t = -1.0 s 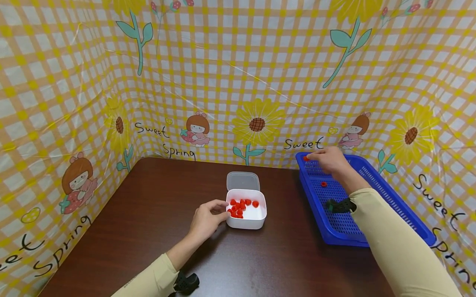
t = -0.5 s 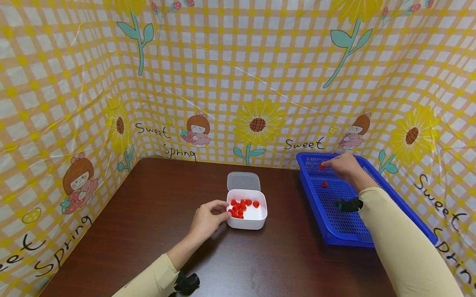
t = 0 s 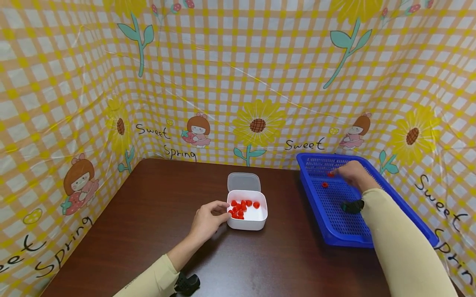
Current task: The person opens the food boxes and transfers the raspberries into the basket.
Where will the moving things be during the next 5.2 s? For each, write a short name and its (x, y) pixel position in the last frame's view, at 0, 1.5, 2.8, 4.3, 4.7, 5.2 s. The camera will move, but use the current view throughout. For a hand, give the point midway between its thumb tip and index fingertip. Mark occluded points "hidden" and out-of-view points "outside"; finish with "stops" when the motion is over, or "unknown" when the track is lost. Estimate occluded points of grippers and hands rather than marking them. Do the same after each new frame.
red raspberry: (330, 174) (336, 202) stops
right hand: (348, 173) (320, 166) (270, 178) (245, 201) (245, 206) (245, 209)

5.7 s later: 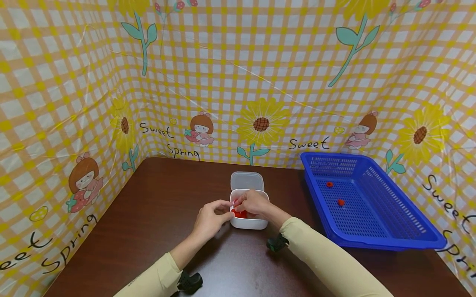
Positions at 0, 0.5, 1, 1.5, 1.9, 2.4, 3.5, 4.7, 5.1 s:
red raspberry: hidden hidden (238, 207) (237, 201) (242, 192) (256, 178) (290, 162) (330, 164) (337, 169)
right hand: (247, 208) (248, 208) (249, 207) (248, 199) (253, 191) (266, 178) (300, 161) (344, 163) (352, 169)

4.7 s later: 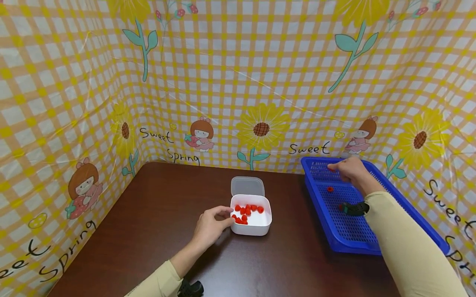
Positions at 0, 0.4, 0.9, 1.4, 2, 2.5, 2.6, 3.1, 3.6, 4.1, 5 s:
red raspberry: (330, 168) (337, 174) (344, 182) (350, 200) stops
right hand: (345, 168) (353, 173) (358, 179) (336, 173) (307, 165) (288, 176) (284, 178) (268, 188) (256, 196) (251, 201) (248, 206)

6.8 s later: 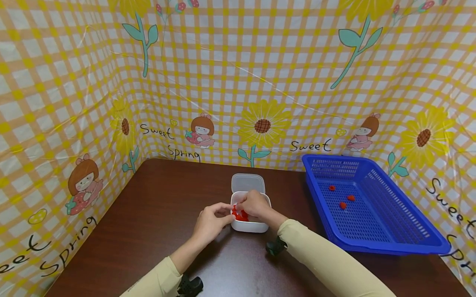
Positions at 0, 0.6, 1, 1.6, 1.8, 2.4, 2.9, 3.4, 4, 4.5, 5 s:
red raspberry: (235, 208) (235, 207) (235, 203) (245, 194) (253, 190) (279, 178) (305, 172) (325, 174) (334, 183) (341, 188) (340, 196)
right hand: (250, 207) (249, 205) (250, 201) (260, 193) (267, 189) (293, 178) (320, 171) (338, 174) (348, 184) (358, 184) (336, 177)

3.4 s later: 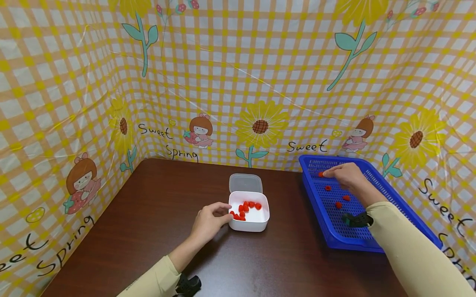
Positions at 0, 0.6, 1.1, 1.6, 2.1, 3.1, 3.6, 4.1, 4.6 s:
red raspberry: (321, 174) (330, 183) (337, 188) (336, 195) stops
right hand: (334, 174) (343, 184) (353, 184) (332, 177) (308, 172) (273, 186) (265, 193) (265, 203) (266, 204)

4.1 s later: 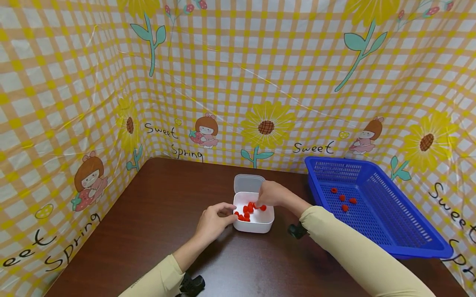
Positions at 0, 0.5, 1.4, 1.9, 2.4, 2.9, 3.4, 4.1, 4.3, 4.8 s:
red raspberry: (263, 208) hidden hidden hidden hidden hidden (246, 207) stops
right hand: (270, 204) (271, 205) (269, 206) (264, 207) (263, 207) stops

